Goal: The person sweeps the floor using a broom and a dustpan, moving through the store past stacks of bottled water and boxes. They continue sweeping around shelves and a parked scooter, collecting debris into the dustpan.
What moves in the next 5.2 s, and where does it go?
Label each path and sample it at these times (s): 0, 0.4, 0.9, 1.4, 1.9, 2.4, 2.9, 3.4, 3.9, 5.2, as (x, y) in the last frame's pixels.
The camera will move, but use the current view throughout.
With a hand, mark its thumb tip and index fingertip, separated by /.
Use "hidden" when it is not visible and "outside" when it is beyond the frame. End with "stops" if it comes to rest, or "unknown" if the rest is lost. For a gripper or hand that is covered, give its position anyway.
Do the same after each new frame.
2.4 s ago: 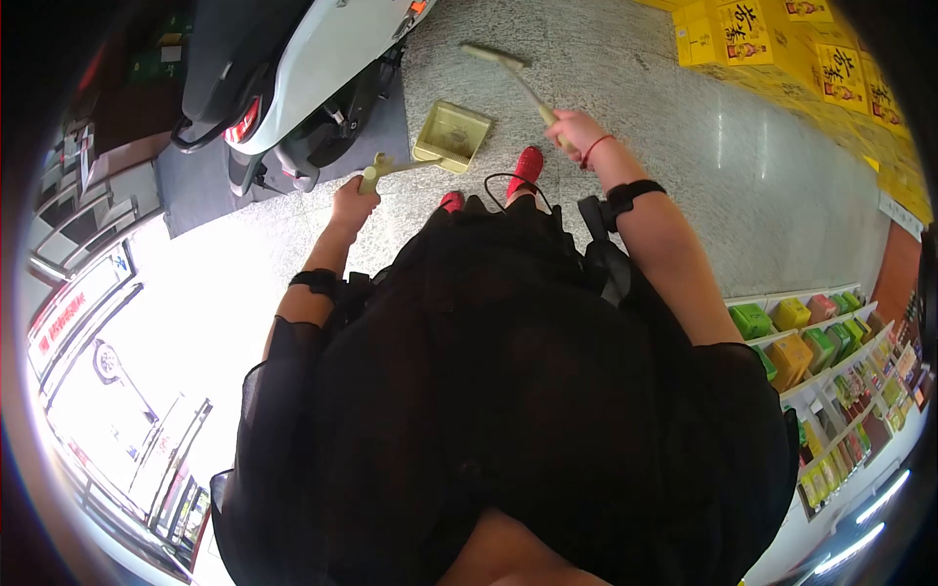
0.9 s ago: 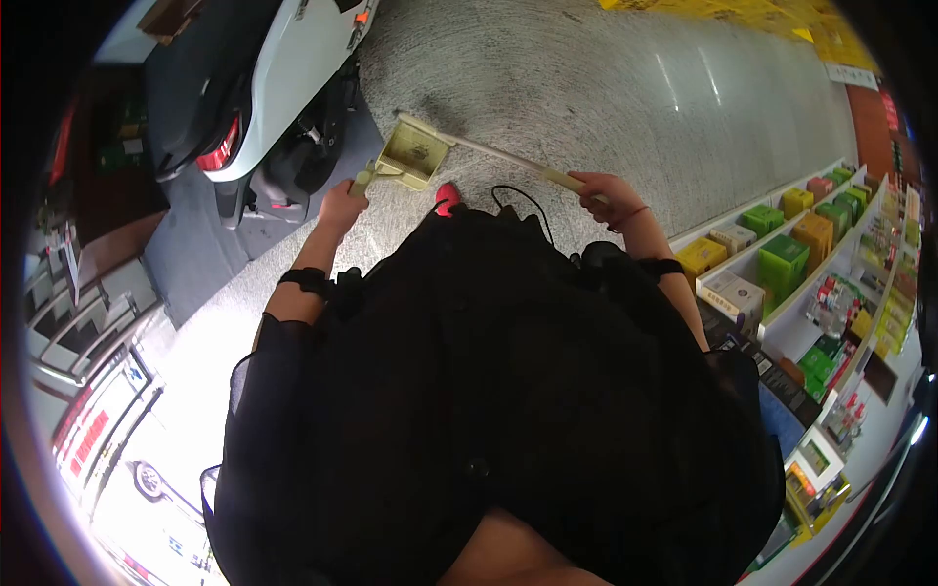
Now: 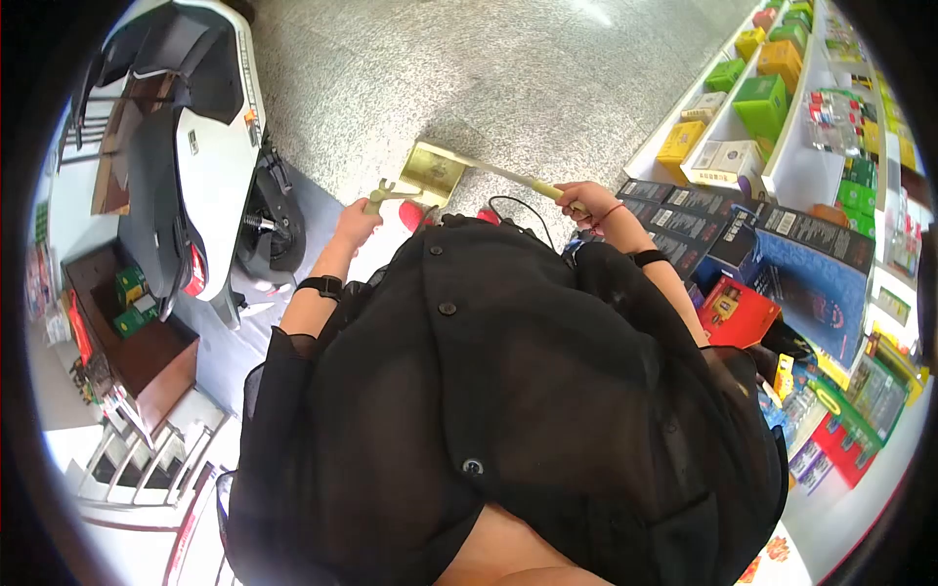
pale green long-handled dustpan: (431, 174) (458, 175) (495, 187) (504, 186) (480, 220) (438, 243) (402, 265) (405, 271) (433, 298) (458, 382)
pale green broom: (501, 173) (597, 165) (610, 203) (616, 224) (618, 231) (503, 281) (549, 294) (475, 311) (533, 342) (555, 377)
left hand: (379, 221)/(376, 209) (401, 220)/(399, 208) (427, 221)/(424, 207) (436, 221)/(434, 206) (407, 249)/(406, 234) (386, 275)/(386, 261) (351, 299)/(352, 285) (365, 307)/(366, 294) (395, 322)/(395, 309) (419, 406)/(414, 396)
right hand: (560, 203)/(550, 192) (641, 231)/(636, 214) (617, 256)/(614, 249) (656, 276)/(647, 259) (617, 269)/(618, 268) (555, 333)/(553, 310) (558, 328)/(559, 329) (505, 361)/(508, 343) (555, 399)/(560, 377) (561, 403)/(564, 399)

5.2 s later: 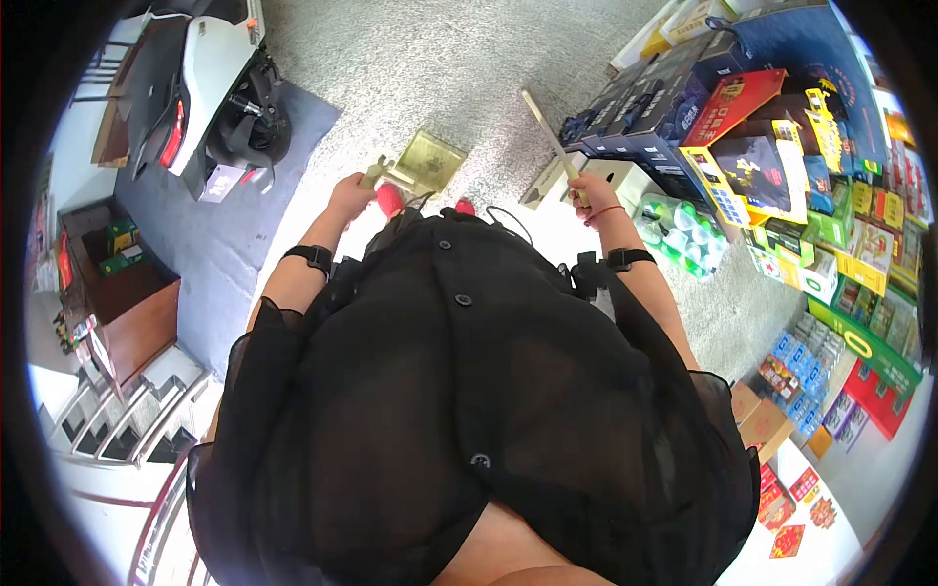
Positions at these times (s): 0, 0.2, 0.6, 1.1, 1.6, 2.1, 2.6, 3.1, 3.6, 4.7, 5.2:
pale green long-handled dustpan: (428, 164) (420, 175) (406, 190) (365, 195) (296, 224) (254, 257) (237, 273) (234, 265) (230, 248) (207, 287) (193, 313)
pale green broom: (553, 139) (537, 148) (467, 192) (447, 136) (328, 210) (266, 185) (245, 199) (243, 229) (244, 151) (224, 223) (207, 298)
left hand: (374, 197)/(370, 190) (361, 214)/(359, 206) (354, 230)/(354, 220) (309, 243)/(308, 236) (275, 264)/(275, 257) (244, 308)/(244, 303) (237, 329)/(237, 324) (229, 311)/(229, 308) (224, 305)/(225, 303) (209, 332)/(210, 328) (201, 347)/(201, 341)
right hand: (569, 180)/(572, 179) (560, 204)/(561, 199) (531, 222)/(521, 210) (489, 179)/(490, 173) (375, 226)/(375, 212) (307, 195)/(309, 188) (273, 221)/(277, 214) (278, 211)/(279, 204) (267, 171)/(270, 161) (248, 246)/(251, 227) (230, 307)/(233, 292)

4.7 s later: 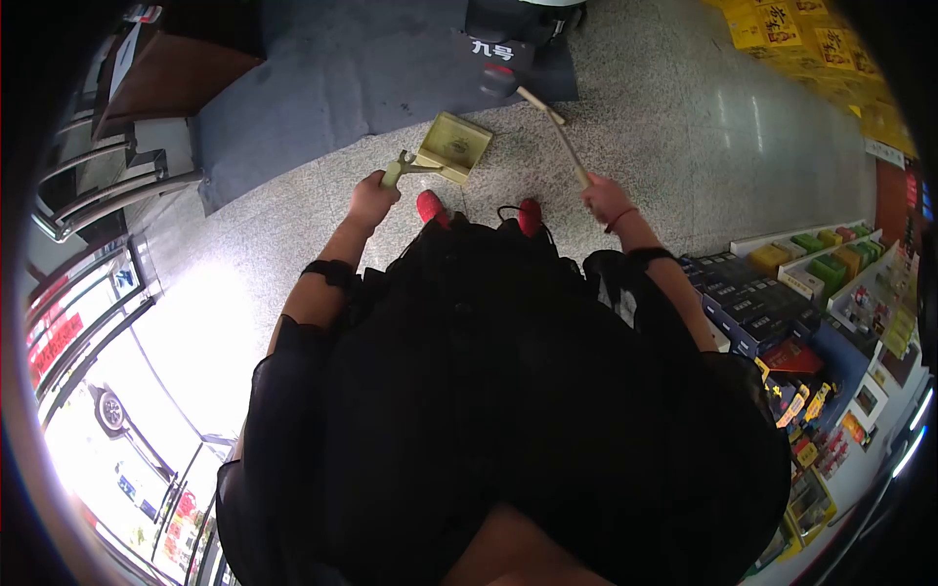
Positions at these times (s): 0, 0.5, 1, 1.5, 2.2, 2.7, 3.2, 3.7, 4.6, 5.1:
pale green long-handled dustpan: (451, 148) (386, 146) (342, 164) (309, 154) (310, 55) (312, 37) outside outside outside outside
pale green broom: (560, 133) (463, 168) (417, 126) (349, 123) outside outside outside outside outside outside
left hand: (396, 193)/(391, 185) (353, 193)/(350, 183) (303, 220)/(302, 212) (281, 207)/(280, 205) (272, 111)/(272, 111) (275, 68)/(275, 70) (250, 28)/(253, 26) (236, 19)/(241, 15) outside outside
right hand: (583, 196)/(581, 173) (544, 238)/(540, 219) (433, 166)/(437, 162) (418, 124)/(414, 119) (388, 25)/(394, 22) outside outside outside outside outside

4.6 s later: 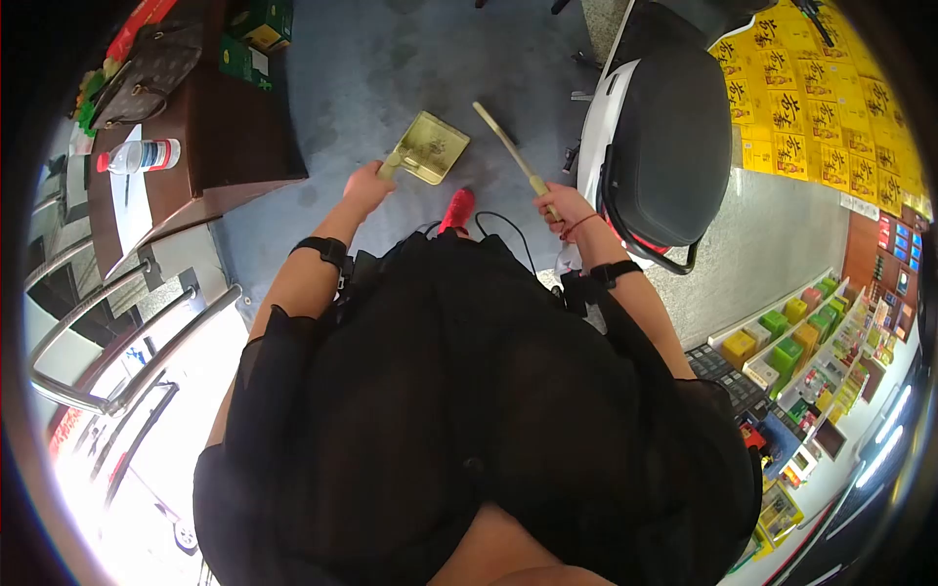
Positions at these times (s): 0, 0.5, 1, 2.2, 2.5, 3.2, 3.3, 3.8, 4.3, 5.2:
pale green long-handled dustpan: (429, 148) (444, 121) (448, 64) outside outside outside outside outside outside outside
pale green broom: (513, 151) (542, 125) (546, 64) (480, 1) (470, 5) outside outside outside outside outside
left hand: (392, 186)/(387, 170) (395, 147)/(390, 134) (413, 90)/(410, 82) (370, 18)/(375, 14) (376, 9)/(379, 5) outside outside outside outside outside
right hand: (537, 199)/(541, 194) (615, 179)/(603, 163) (555, 106)/(559, 102) (482, 35)/(489, 35) (527, 40)/(528, 45) outside outside outside outside outside

